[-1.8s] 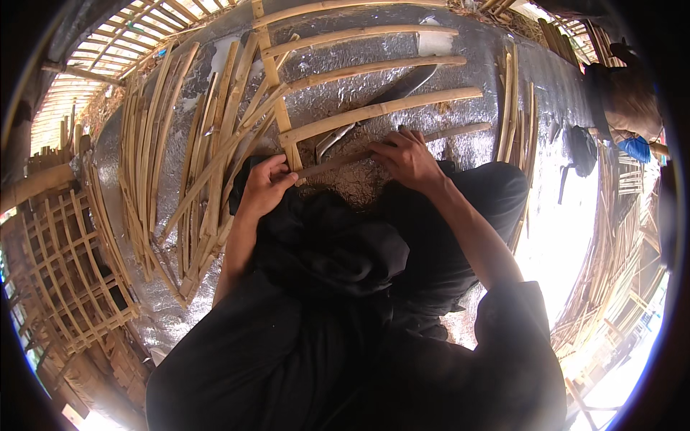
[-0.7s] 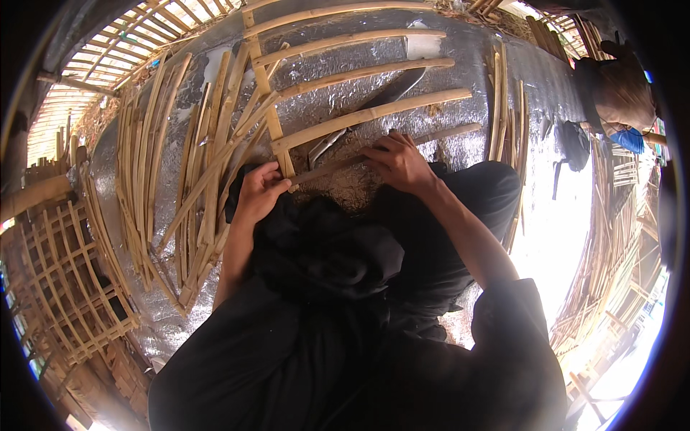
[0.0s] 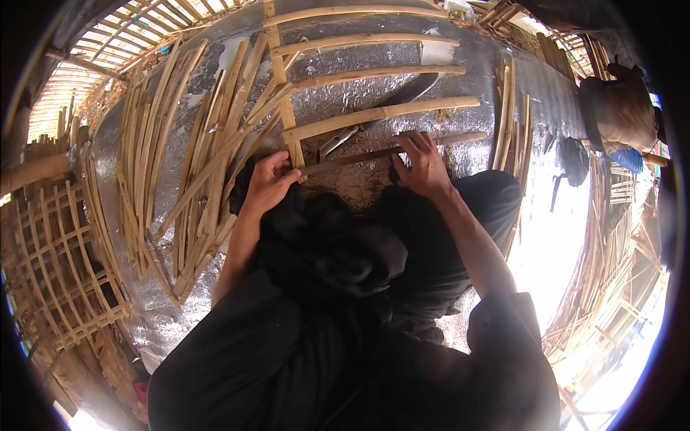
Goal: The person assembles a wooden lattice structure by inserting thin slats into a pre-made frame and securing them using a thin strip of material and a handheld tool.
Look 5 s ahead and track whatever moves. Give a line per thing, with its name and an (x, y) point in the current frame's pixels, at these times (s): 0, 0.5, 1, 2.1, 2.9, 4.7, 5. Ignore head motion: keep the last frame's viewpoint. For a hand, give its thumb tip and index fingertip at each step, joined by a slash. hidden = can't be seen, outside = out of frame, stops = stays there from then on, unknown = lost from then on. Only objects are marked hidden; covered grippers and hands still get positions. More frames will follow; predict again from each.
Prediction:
thin brownish bamboo slat: (392, 151) (394, 151) (391, 148) (395, 148) (391, 149) (371, 107) (373, 104)
right hand: (399, 154)/(397, 142) (402, 154)/(398, 134) (524, 211)/(531, 204) (487, 236)/(489, 229) (510, 232)/(511, 234) (358, 138)/(344, 123) (349, 136)/(342, 127)

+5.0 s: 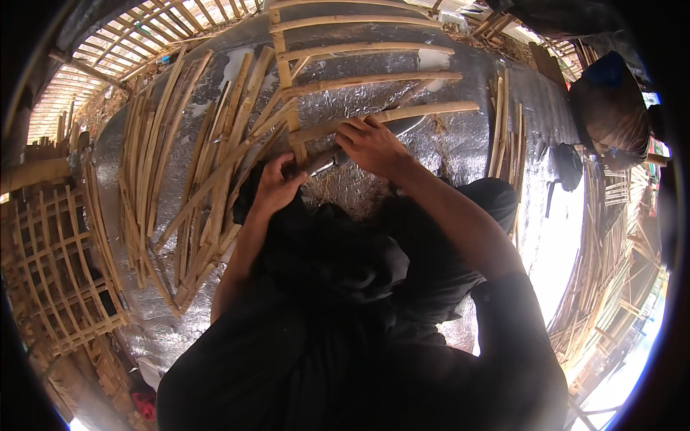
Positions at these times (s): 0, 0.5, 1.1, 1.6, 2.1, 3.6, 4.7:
thin brownish bamboo slat: (374, 117) (397, 148) (395, 149) (394, 149) (395, 149) (397, 148) (390, 150)
machete with metal handle: (386, 130) (386, 130) (386, 130) (363, 142) stops
left hand: (305, 174)/(296, 160) (313, 166)/(305, 150) (308, 163)/(304, 150) (298, 193)/(292, 174) (313, 176)/(308, 159) (312, 174)/(308, 167) (315, 177)/(311, 164)
right hand: (351, 149)/(344, 140) (368, 159)/(365, 151) (367, 161)/(364, 152) (366, 161)/(363, 152) (366, 162)/(362, 152) (331, 164)/(327, 150) (328, 165)/(328, 159)

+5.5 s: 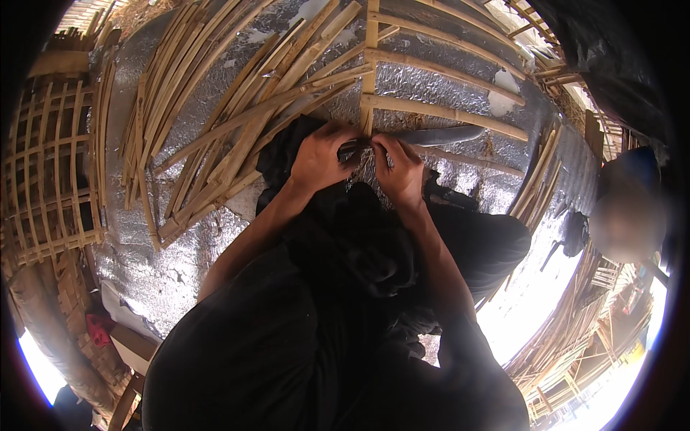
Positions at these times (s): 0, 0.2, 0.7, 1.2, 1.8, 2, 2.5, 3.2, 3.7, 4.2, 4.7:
black claw hammer: (447, 195) (447, 195) (447, 195) (448, 197) (402, 167) (403, 167) (383, 165) (396, 165) (392, 165) (384, 168) (426, 165)
right hand: (379, 144)/(379, 138) (380, 144)/(379, 138) (385, 148)/(379, 138) (450, 198)/(450, 183) (398, 189)/(406, 174) (394, 182)/(413, 165) (386, 178)/(401, 164) (388, 173)/(405, 158) (388, 174)/(402, 164) (386, 179)/(404, 169) (402, 181)/(419, 173)

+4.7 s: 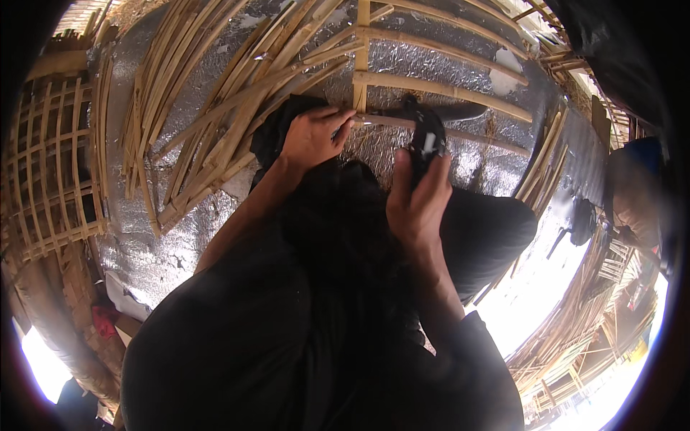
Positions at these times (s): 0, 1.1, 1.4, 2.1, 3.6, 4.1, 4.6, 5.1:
black claw hammer: (426, 145) (424, 151) (408, 148) (422, 150) (381, 147) (416, 153) (419, 148) (413, 142)
right hand: (396, 159)/(414, 150) (397, 162)/(409, 156) (386, 159)/(401, 154) (392, 161)/(411, 155) (377, 157)/(392, 149) (381, 152)/(397, 146) (385, 146)/(401, 139) (383, 145)/(400, 139)

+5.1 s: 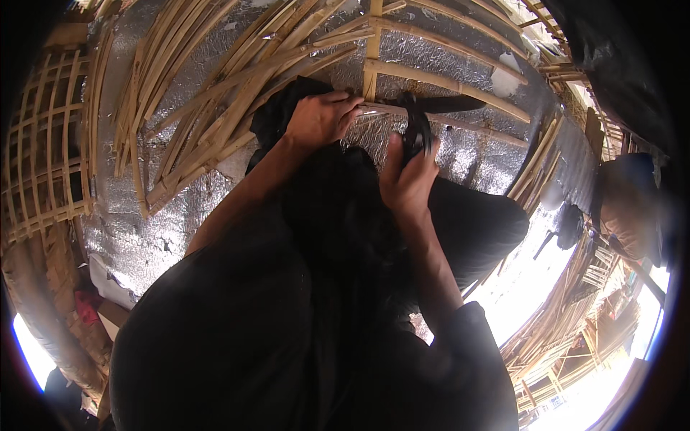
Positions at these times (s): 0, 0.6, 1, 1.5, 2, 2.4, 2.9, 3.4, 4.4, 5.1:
black claw hammer: (416, 134) (397, 132) (412, 135) (395, 145) (401, 138) (383, 142) (416, 155) (410, 157) (404, 134) (397, 128)
left hand: (354, 119)/(357, 107) (353, 118)/(357, 105) (353, 115)/(359, 102) (357, 91)/(352, 87) (366, 95)/(356, 90) (365, 95)/(355, 89) (368, 96)/(362, 95) (372, 98)/(369, 92) (352, 117)/(359, 98) (355, 122)/(364, 104)
right hand: (384, 136)/(401, 132) (385, 140)/(401, 131) (382, 139)/(400, 131) (384, 151)/(397, 138) (385, 148)/(400, 136) (380, 149)/(395, 137) (400, 162)/(418, 147) (396, 165)/(413, 152) (393, 141)/(401, 129) (386, 135)/(401, 121)

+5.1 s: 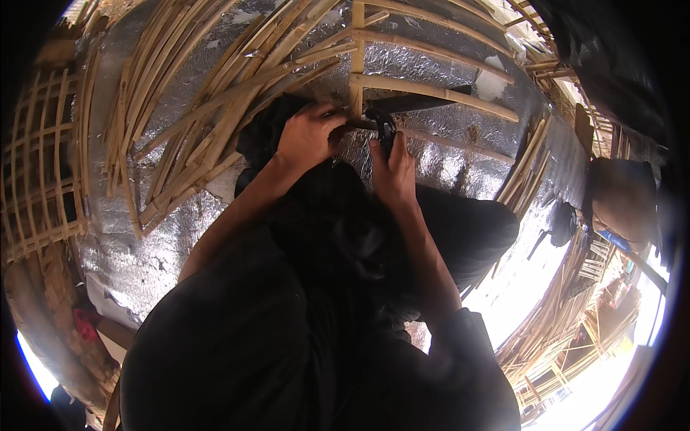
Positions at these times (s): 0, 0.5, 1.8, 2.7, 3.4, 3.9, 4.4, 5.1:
comb-shaped bamboo lattice frame: (416, 45) (416, 45) (416, 45) (416, 45) (416, 45) (434, 43) (453, 36) hidden
thin brownish bamboo slat: (434, 138) (434, 138) (434, 138) (434, 138) (434, 138) (453, 145) (470, 134) hidden
black claw hammer: (386, 138) (391, 143) (372, 145) (372, 148) (375, 151) (387, 151) (408, 153) (456, 157)
left hand: (344, 133)/(352, 115) (345, 130)/(353, 117) (337, 129)/(349, 118) (343, 130)/(349, 121) (345, 117)/(344, 107) (364, 102)/(361, 88) (379, 79)/(374, 72) outside
right hand: (375, 145)/(390, 130) (377, 151)/(394, 131) (364, 150)/(382, 134) (366, 153)/(388, 139) (367, 159)/(385, 143) (375, 163)/(396, 148) (391, 159)/(411, 144) (437, 161)/(439, 160)

